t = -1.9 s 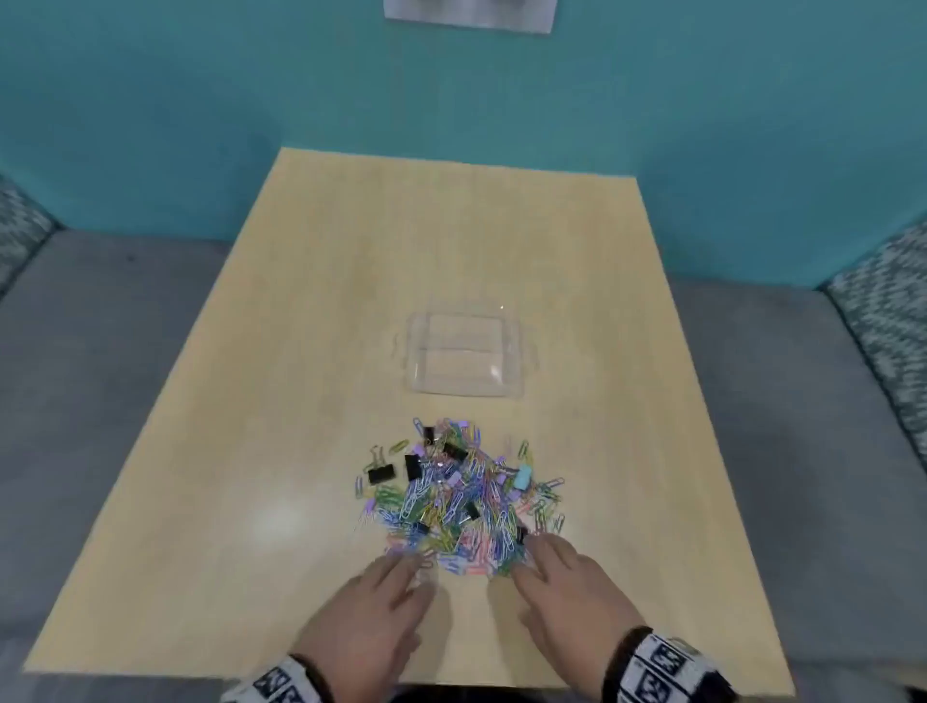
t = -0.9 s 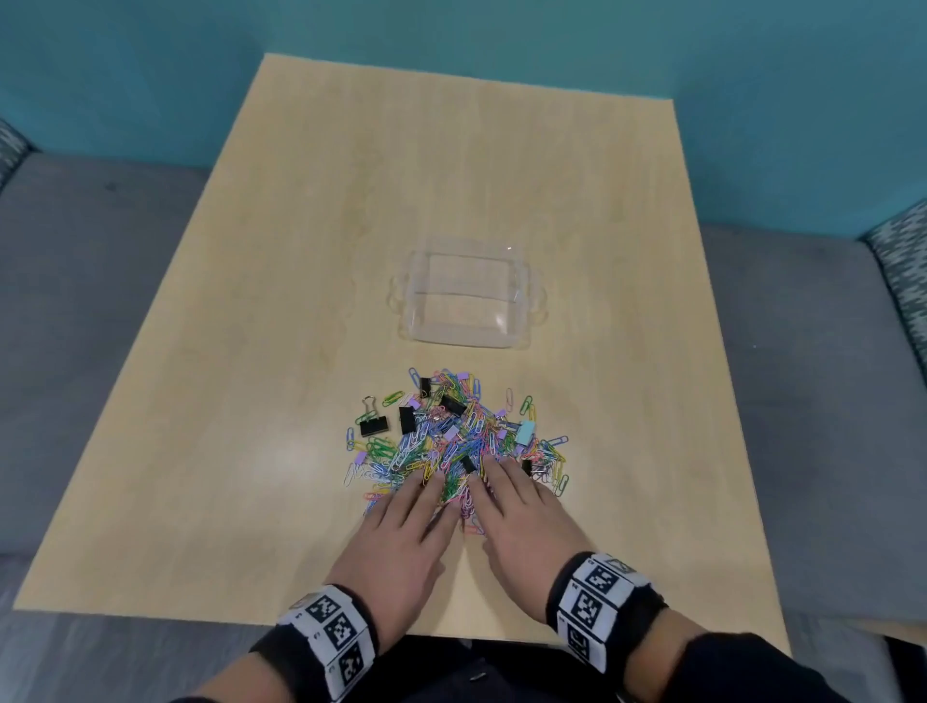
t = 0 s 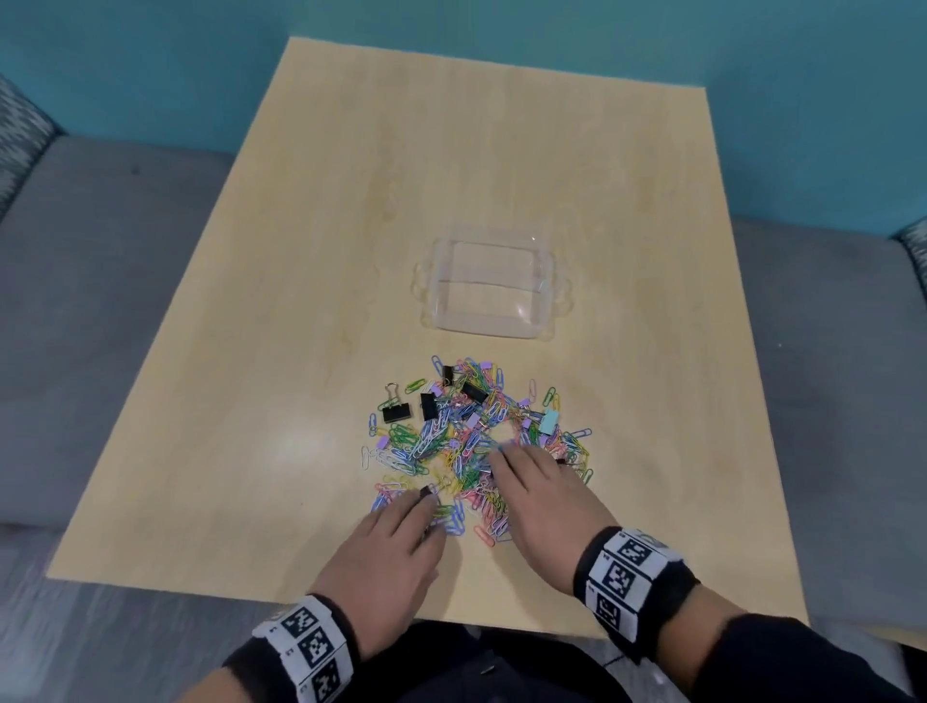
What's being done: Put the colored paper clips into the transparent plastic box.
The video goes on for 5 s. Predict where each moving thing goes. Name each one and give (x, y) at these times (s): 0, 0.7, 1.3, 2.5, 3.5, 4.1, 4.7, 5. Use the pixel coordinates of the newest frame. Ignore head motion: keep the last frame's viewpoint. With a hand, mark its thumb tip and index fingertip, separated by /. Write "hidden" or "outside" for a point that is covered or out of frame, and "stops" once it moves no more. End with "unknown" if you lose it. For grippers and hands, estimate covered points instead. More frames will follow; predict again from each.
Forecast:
small bunch of colored paper clips: hidden hidden hidden (458, 399) (467, 302) stops
small bunch of colored paper clips: hidden hidden hidden (538, 390) (499, 301) stops
small black binder clip: (426, 493) (429, 479) (432, 467) stops
left hand: (428, 576)/(432, 535) (469, 538)/(475, 473) (439, 533)/(477, 494) (458, 394)/(458, 383) (419, 574)/(433, 552) (429, 568)/(431, 515) (437, 581)/(441, 513) (461, 553)/(473, 494)
right hand: (519, 521)/(497, 459) (495, 508)/(501, 444) (527, 508)/(513, 475) (540, 396)/(541, 388) (549, 584)/(525, 535) (519, 531)/(516, 479) (517, 570)/(518, 501) (493, 534)/(489, 484)

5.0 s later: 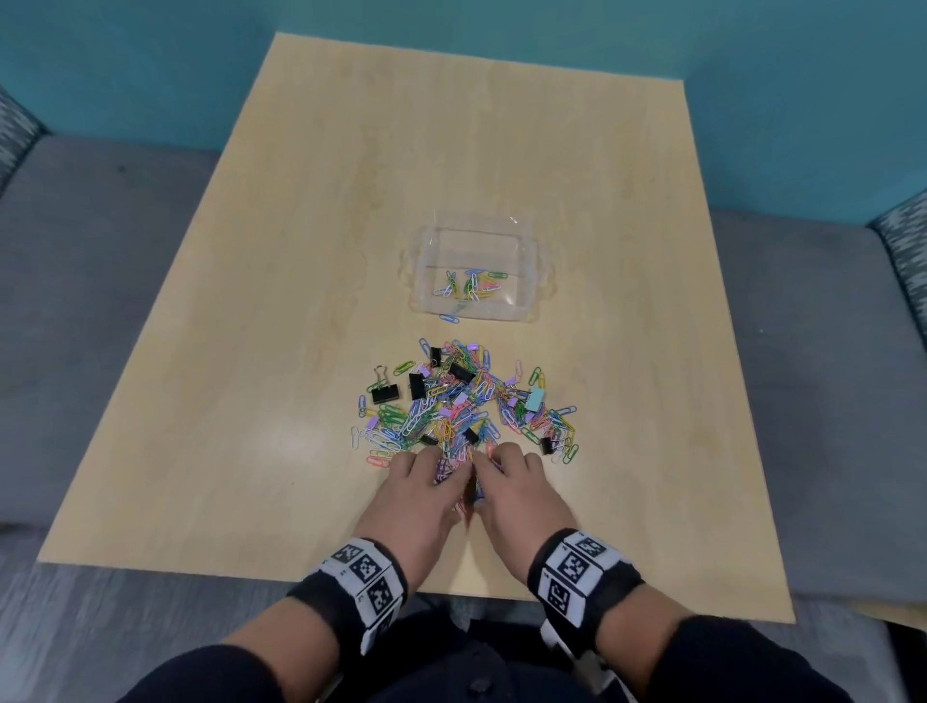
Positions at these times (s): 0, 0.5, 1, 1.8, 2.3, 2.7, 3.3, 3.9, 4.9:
small black binder clip: (546, 445) (546, 445) (546, 445) (546, 445) (546, 445) (546, 445) (546, 445) (504, 447) (500, 441)
left hand: (451, 527)/(462, 470) (412, 519)/(428, 505) (424, 468)/(434, 465) (436, 322)/(449, 316) (430, 357)/(434, 328) (344, 373)/(361, 347) (384, 526)/(398, 486) (411, 528)/(418, 487) (387, 504)/(387, 460)
right hand: (482, 507)/(477, 460) (532, 503)/(503, 484) (529, 461)/(521, 460) (555, 312)/(537, 299) (583, 407)/(535, 370) (610, 440)/(574, 394) (574, 544)/(552, 497) (533, 526)/(509, 471) (515, 435)/(505, 436)

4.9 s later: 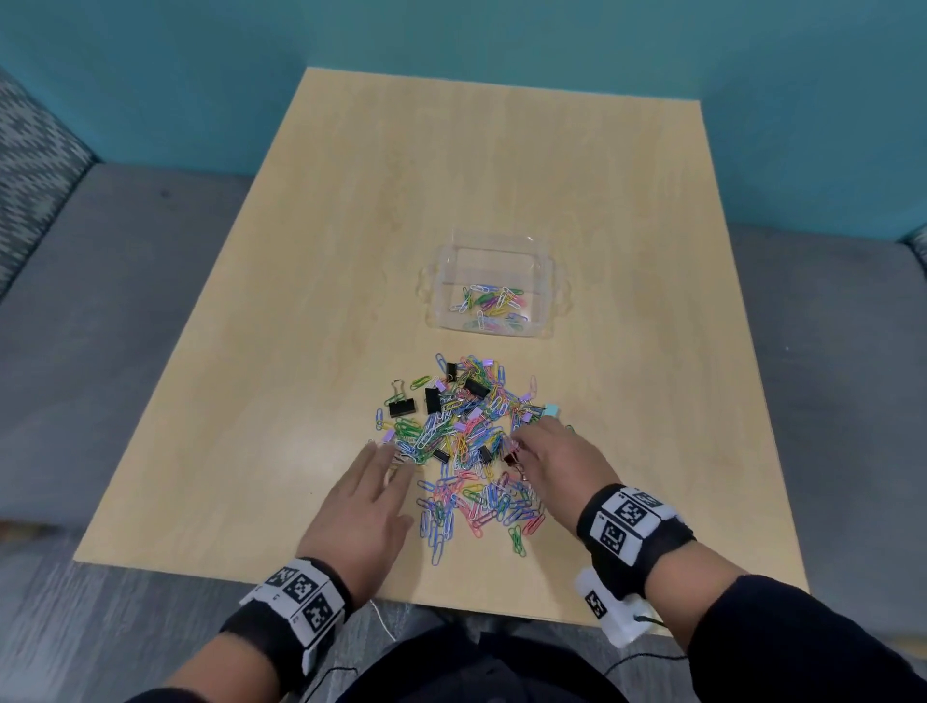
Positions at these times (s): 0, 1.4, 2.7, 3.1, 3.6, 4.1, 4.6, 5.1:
pile of colored paper clips: (471, 449) (474, 445) (475, 437) (474, 434) (476, 436) (473, 429) stops
small black binder clip: (510, 458) (510, 458) (510, 458) (510, 458) (547, 450) (554, 450) stops
small black binder clip: (485, 454) (485, 454) (485, 454) (485, 454) (485, 454) (485, 454) (485, 454) (527, 448)
left hand: (402, 517)/(403, 473) (437, 540)/(438, 495) (454, 542)/(454, 492) (468, 545)/(470, 496) (464, 554)/(470, 505) (473, 554)/(474, 511) (475, 550)/(480, 506) (458, 550)/(460, 514)
right hand: (529, 451)/(519, 452) (569, 508)/(552, 457) (540, 532)/(529, 495) (533, 532)/(521, 497) (570, 515)/(552, 469) (544, 506)/(531, 462) (521, 538)/(501, 504) (504, 510)/(507, 498)

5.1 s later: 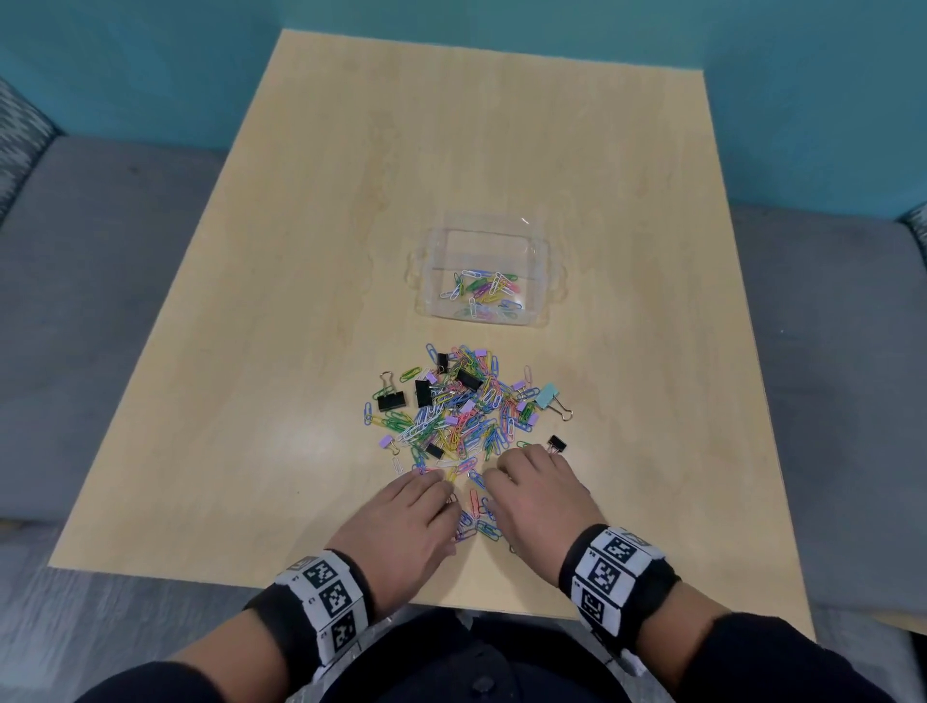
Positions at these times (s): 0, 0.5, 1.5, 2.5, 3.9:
pile of colored paper clips: (463, 420) (469, 432) (469, 411) (464, 437) (466, 447)
small black binder clip: (527, 446) (565, 435) (581, 430) stops
left hand: (450, 548)/(452, 510) (453, 551)/(457, 510) (467, 516)/(463, 468) (445, 517)/(438, 470) (446, 508)/(450, 473)
right hand: (498, 506)/(501, 494) (569, 450)/(571, 446) (511, 508)/(496, 465) (492, 498)/(476, 444) (502, 495)/(481, 455)

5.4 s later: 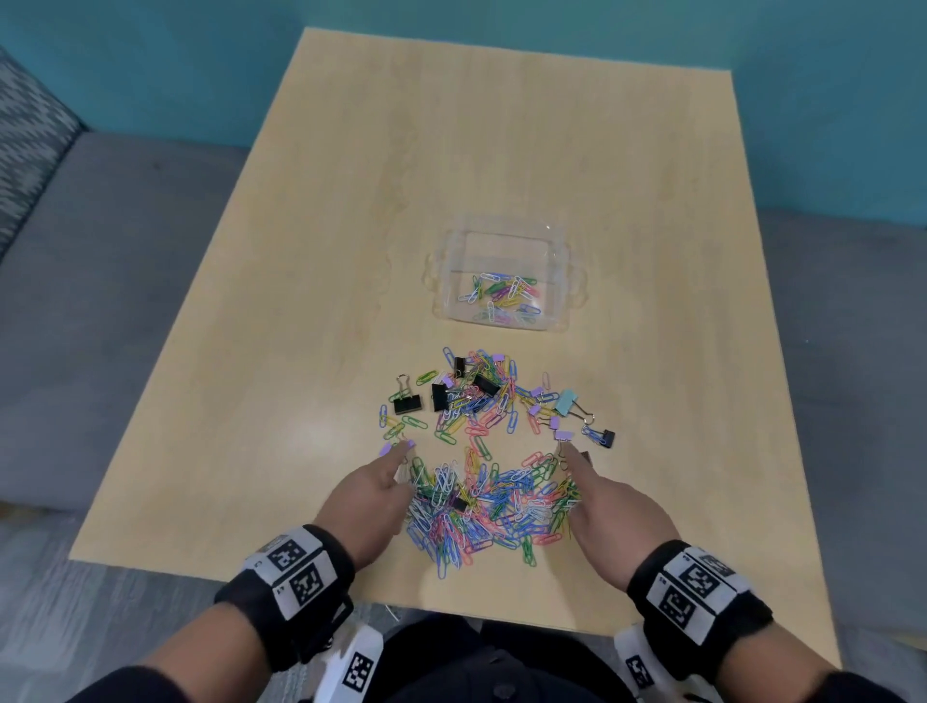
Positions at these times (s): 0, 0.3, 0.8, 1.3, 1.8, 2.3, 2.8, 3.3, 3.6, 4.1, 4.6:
small purple binder clip: (387, 449) (377, 456) (362, 466) (345, 466) stops
small purple binder clip: (408, 445) (386, 445) (366, 442) stops
left hand: (407, 483)/(419, 439) (387, 487)/(400, 447) (375, 507)/(375, 455) (394, 500)/(398, 450) (415, 552)/(441, 486) (436, 522)/(463, 478) (442, 499)/(458, 475) (451, 498)/(471, 469) (444, 488)/(462, 461) (444, 474)/(457, 442) (339, 463)/(340, 444)
right hand: (580, 502)/(567, 436) (582, 506)/(563, 439) (580, 525)/(556, 459) (559, 540)/(542, 467) (504, 544)/(454, 489) (510, 508)/(478, 445) (537, 527)/(515, 476) (576, 522)/(556, 473) (553, 524)/(532, 477) (579, 504)/(562, 476) (619, 442)/(615, 438)

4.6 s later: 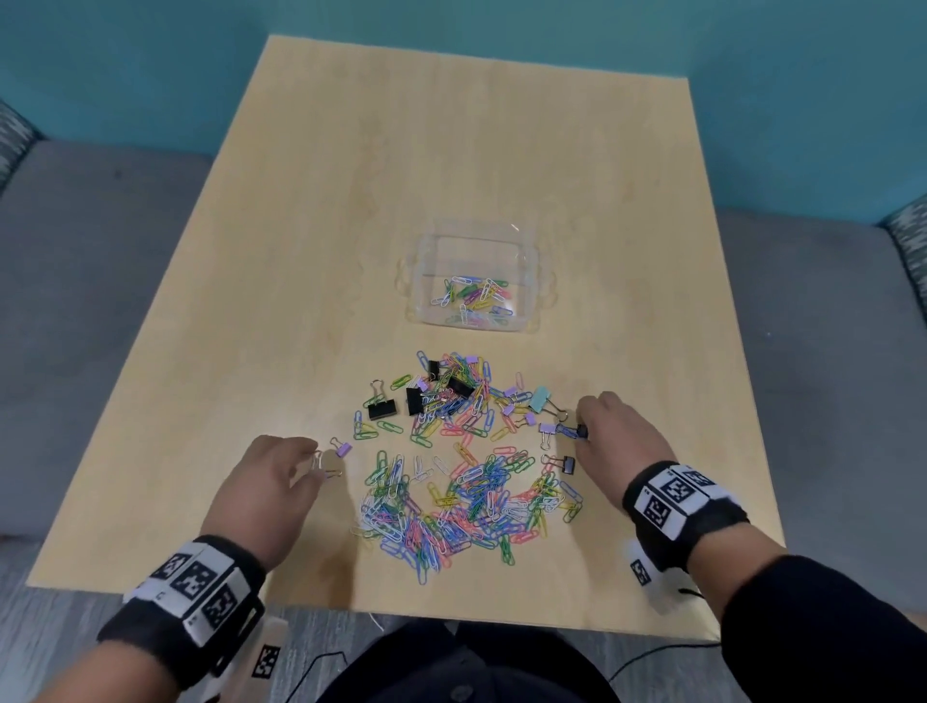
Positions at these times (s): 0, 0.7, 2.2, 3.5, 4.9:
pile of colored paper clips: (463, 481) (463, 481) (461, 480) (461, 464) (464, 460)
small black binder clip: (582, 431) hidden (618, 435) stops
left hand: (314, 472)/(315, 452) (398, 511)/(379, 462) (413, 559)/(394, 493) (422, 477)/(427, 479) (403, 595)/(410, 492)
right hand: (592, 438)/(588, 434) (608, 478)/(578, 430) (536, 546)/(522, 491) (508, 478)/(497, 481) (537, 610)/(510, 509)

